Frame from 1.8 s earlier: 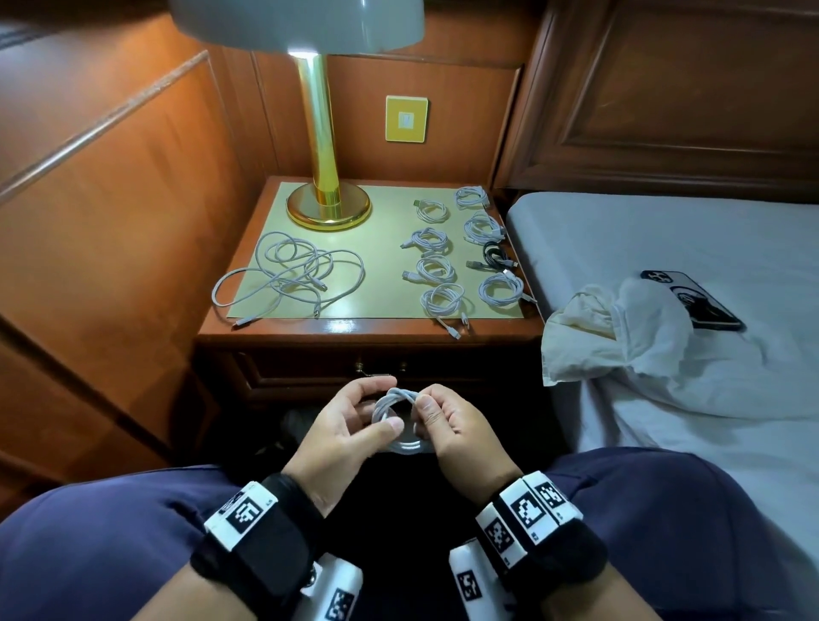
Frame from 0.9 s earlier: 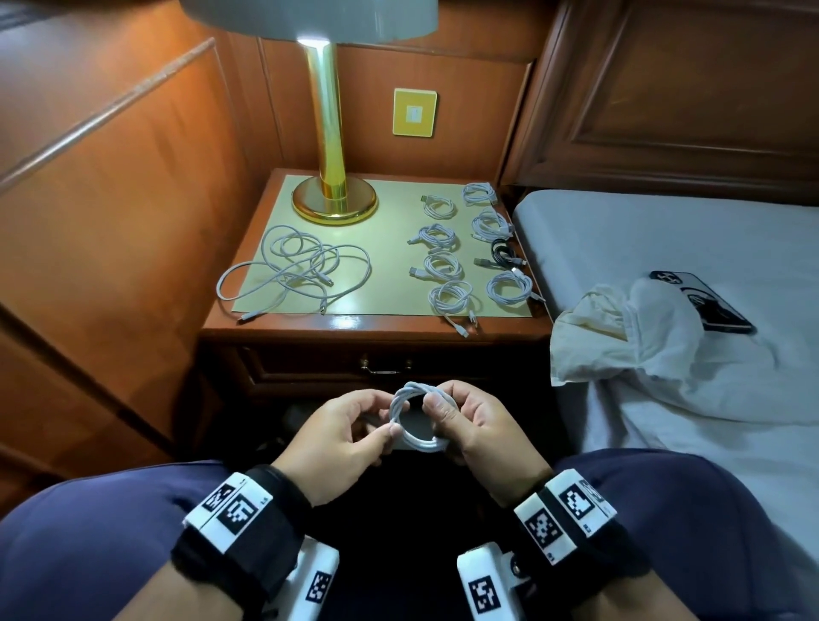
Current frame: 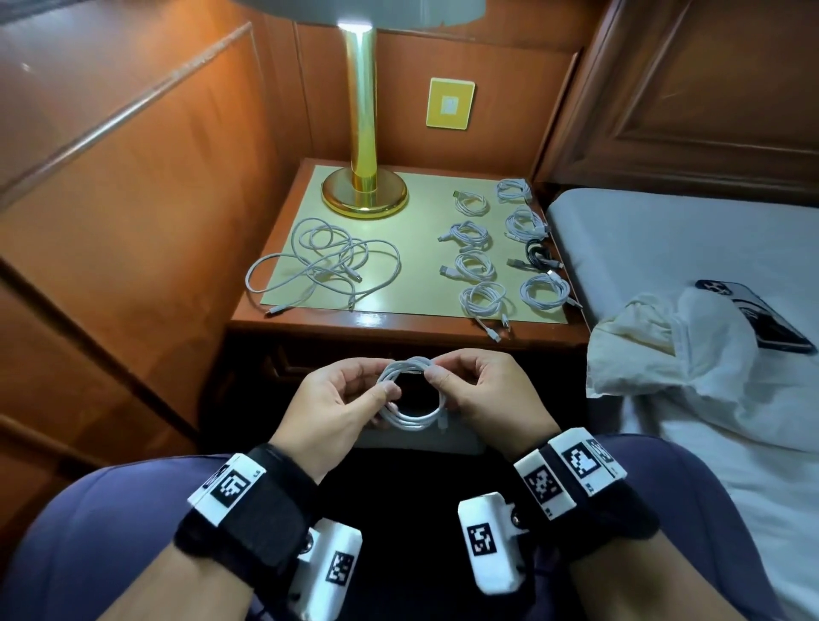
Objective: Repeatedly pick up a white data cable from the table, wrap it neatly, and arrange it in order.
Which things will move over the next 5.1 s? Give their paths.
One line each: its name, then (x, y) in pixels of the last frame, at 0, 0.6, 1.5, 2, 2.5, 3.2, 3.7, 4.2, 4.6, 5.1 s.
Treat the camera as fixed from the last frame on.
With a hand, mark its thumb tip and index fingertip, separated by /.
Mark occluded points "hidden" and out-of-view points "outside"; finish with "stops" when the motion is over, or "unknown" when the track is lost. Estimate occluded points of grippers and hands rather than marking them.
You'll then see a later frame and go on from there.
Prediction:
white data cable: (411, 393) (410, 371) (452, 372) (427, 399) (417, 408) (414, 398) (398, 398) (418, 390) (408, 387) (380, 385)
left hand: (391, 386)/(396, 369) (388, 377)/(375, 371) (404, 394)/(412, 351) (402, 382)/(410, 383) (399, 382)/(405, 387) (400, 381)/(407, 389) (380, 373)/(397, 367) (408, 373)/(421, 358) (395, 366)/(409, 349) (365, 355)/(387, 342)
right hand: (427, 366)/(425, 374) (424, 361)/(421, 366) (470, 346)/(472, 335) (431, 368)/(431, 363) (420, 391)/(447, 395) (419, 368)/(434, 361) (413, 407)/(424, 377) (423, 376)/(427, 357) (420, 379)/(415, 385) (407, 390)/(391, 383)

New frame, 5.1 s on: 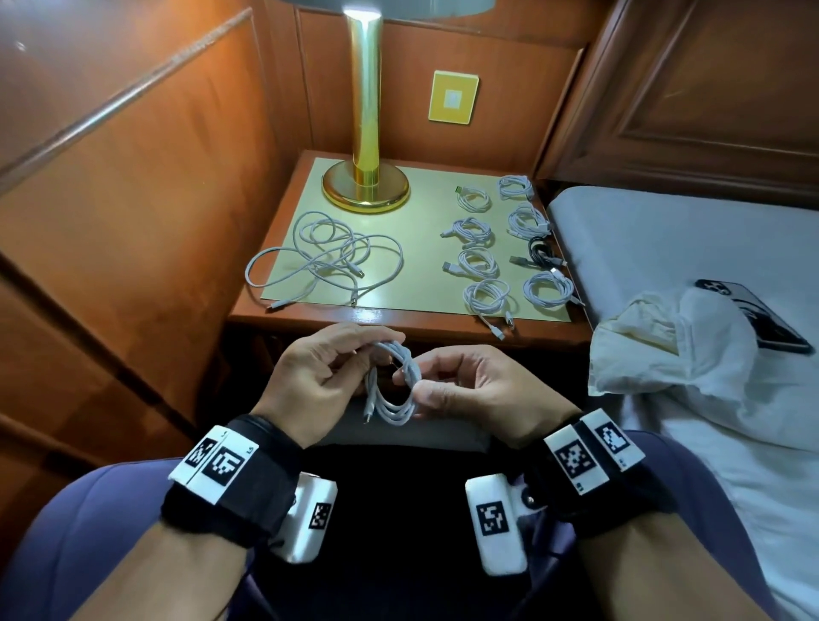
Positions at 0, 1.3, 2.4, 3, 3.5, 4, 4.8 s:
white data cable: (392, 383) (406, 362) (433, 299) (421, 284) (430, 290) stops
white data cable: (324, 266) (324, 266) (324, 266) (315, 259) (276, 231) (261, 245) (312, 314)
left hand: (372, 352)/(395, 339) (396, 353)/(396, 342) (362, 284)/(360, 271) (328, 277)/(328, 283) (239, 237)/(237, 262) (225, 243)/(221, 271) (244, 328)/(255, 313)
right hand: (417, 388)/(400, 381) (432, 354)/(435, 353) (456, 287)/(456, 310) (409, 270)/(415, 264) (325, 293)/(342, 250) (276, 292)/(305, 236) (320, 289)/(346, 298)

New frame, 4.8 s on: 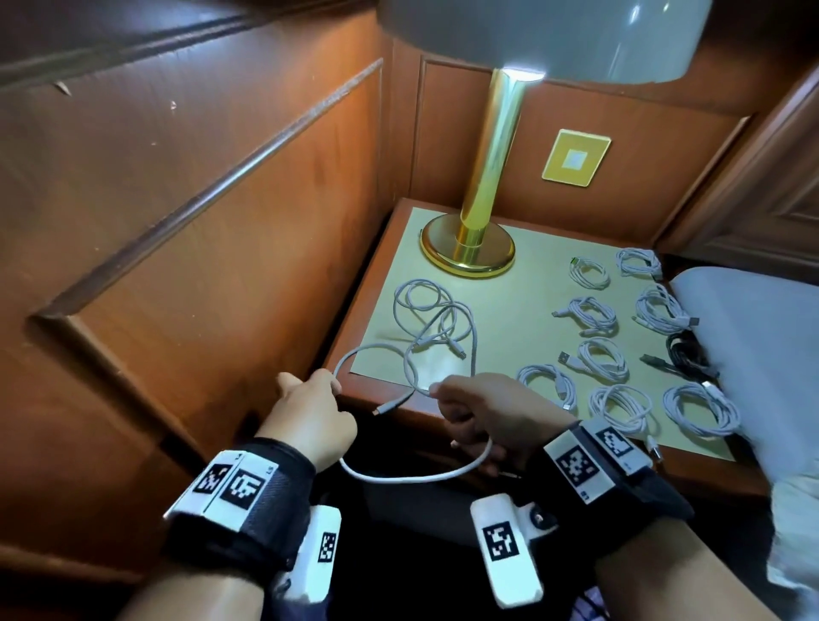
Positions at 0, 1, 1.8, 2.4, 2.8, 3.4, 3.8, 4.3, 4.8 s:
white data cable: (412, 410) outside (605, 594) outside outside outside outside outside outside
left hand: (331, 414)/(344, 393) (454, 595)/(431, 548) (525, 578)/outside outside outside outside outside outside outside/(618, 619)
right hand: (431, 387)/(470, 411) (626, 593)/outside outside outside outside outside outside outside/(638, 609) outside/(637, 609)

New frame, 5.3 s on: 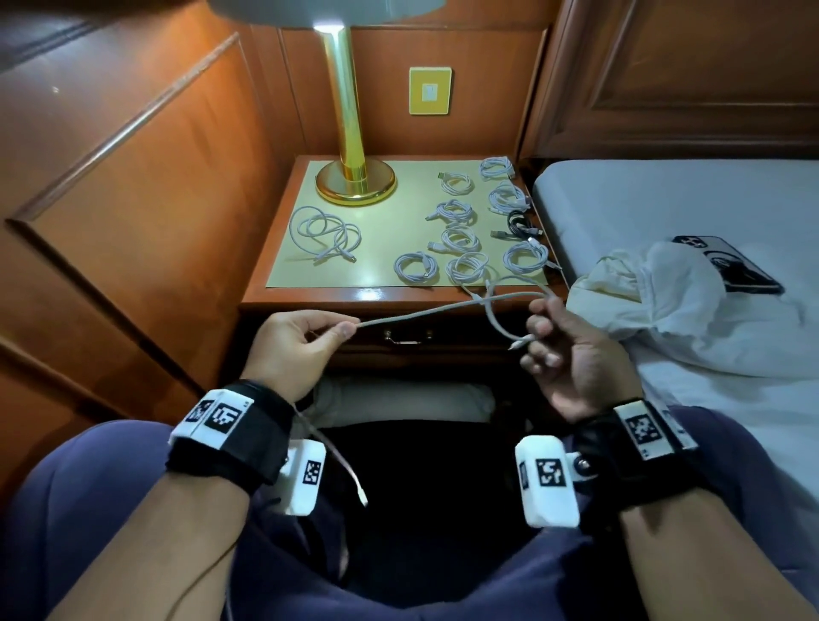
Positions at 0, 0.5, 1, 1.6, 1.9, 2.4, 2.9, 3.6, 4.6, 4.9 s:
white data cable: (454, 307) (451, 357) (428, 383) (431, 385) (440, 370) (480, 326) (438, 363) (441, 394) (435, 367) (460, 348)
left hand: (352, 323)/(359, 323) (419, 389)/(423, 390) (409, 357)/(404, 362) (399, 352)/(405, 349) (403, 348)/(407, 348) (352, 347)/(375, 341) (417, 389)/(445, 397) (416, 360)/(421, 358) (413, 376)/(432, 354) (410, 358)/(407, 347)
right hand: (548, 299)/(534, 308) (470, 348)/(458, 359) (447, 360)/(448, 387) (449, 354)/(463, 383) (475, 337)/(478, 368) (516, 315)/(506, 342) (445, 369)/(444, 390) (458, 357)/(477, 386) (457, 345)/(463, 370) (489, 320)/(490, 362)

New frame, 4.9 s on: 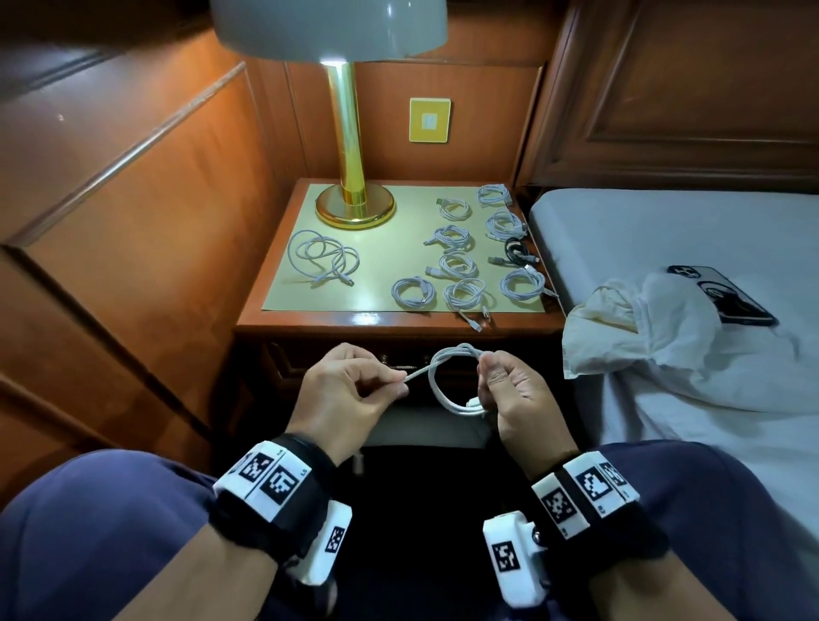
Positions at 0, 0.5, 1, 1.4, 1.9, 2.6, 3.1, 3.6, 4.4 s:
white data cable: (457, 379) (445, 383) (440, 389) (449, 371) (442, 371) (440, 390) (436, 379) (427, 348) (393, 244)
left hand: (406, 388)/(404, 378) (419, 383)/(429, 374) (448, 411)/(422, 416) (439, 402)/(412, 379) (429, 402)/(418, 387) (426, 387)/(439, 374) (429, 394)/(421, 371) (401, 349)/(394, 342) (348, 276)/(349, 267)
right hand: (486, 351)/(488, 394) (475, 362)/(476, 398) (469, 360)/(462, 403) (489, 354)/(483, 393) (483, 358)/(475, 396) (473, 360)/(459, 395) (470, 362)/(458, 373) (448, 345)/(454, 345) (411, 247)/(412, 254)

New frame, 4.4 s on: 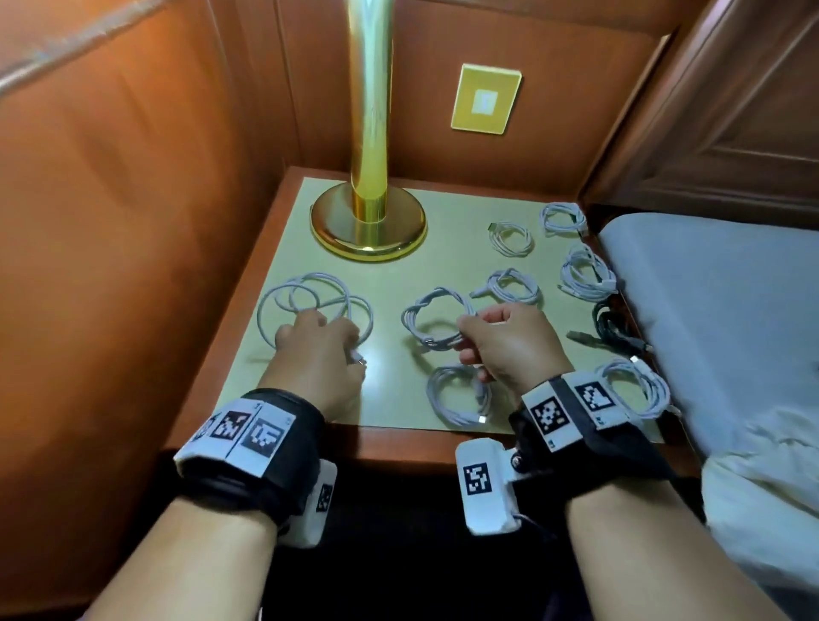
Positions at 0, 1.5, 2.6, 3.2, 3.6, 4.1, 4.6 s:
white data cable: (438, 319) (437, 346) stops
white data cable: (315, 309) outside outside hidden outside outside outside
left hand: (359, 356)/(360, 335) outside outside outside outside outside outside
right hand: (464, 320)/(464, 332) outside outside outside outside outside outside

